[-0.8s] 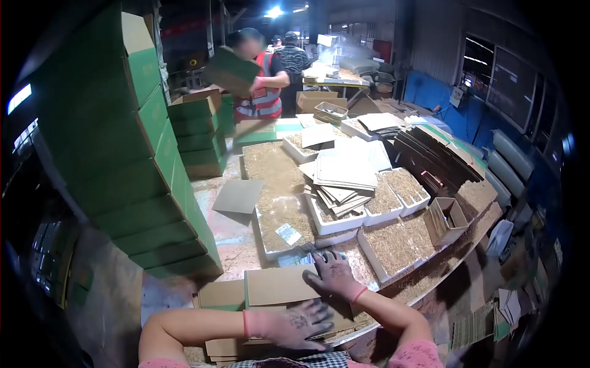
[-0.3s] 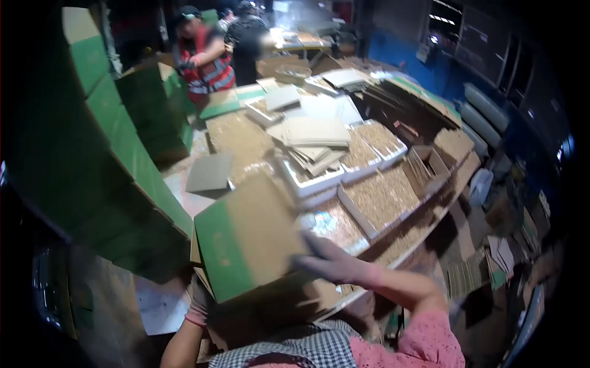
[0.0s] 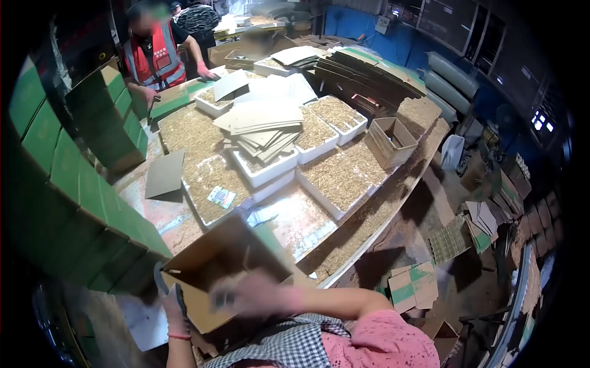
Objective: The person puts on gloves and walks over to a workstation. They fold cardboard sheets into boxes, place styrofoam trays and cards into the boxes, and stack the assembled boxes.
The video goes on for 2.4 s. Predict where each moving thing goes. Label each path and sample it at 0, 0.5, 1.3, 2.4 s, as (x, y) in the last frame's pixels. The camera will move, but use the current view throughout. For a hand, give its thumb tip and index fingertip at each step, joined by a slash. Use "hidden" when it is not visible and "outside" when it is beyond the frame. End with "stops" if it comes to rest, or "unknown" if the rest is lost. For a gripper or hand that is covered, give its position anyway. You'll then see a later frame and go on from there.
green and brown cardboard box: (226, 273) (218, 287) (258, 299) (258, 299)
white styrofoam tray filled with sawdust: (336, 179) (336, 175) (225, 259) (181, 254)
flat gray cardboard card: (165, 174) (165, 174) (165, 174) (159, 198)
left hand: (178, 285)/(164, 265) (182, 280)/(166, 260) (187, 262)/(179, 232) (155, 239)/(136, 209)
right hand: (237, 290)/(232, 274) (346, 191)/(359, 195) (278, 230)/(273, 218) (168, 184)/(160, 185)

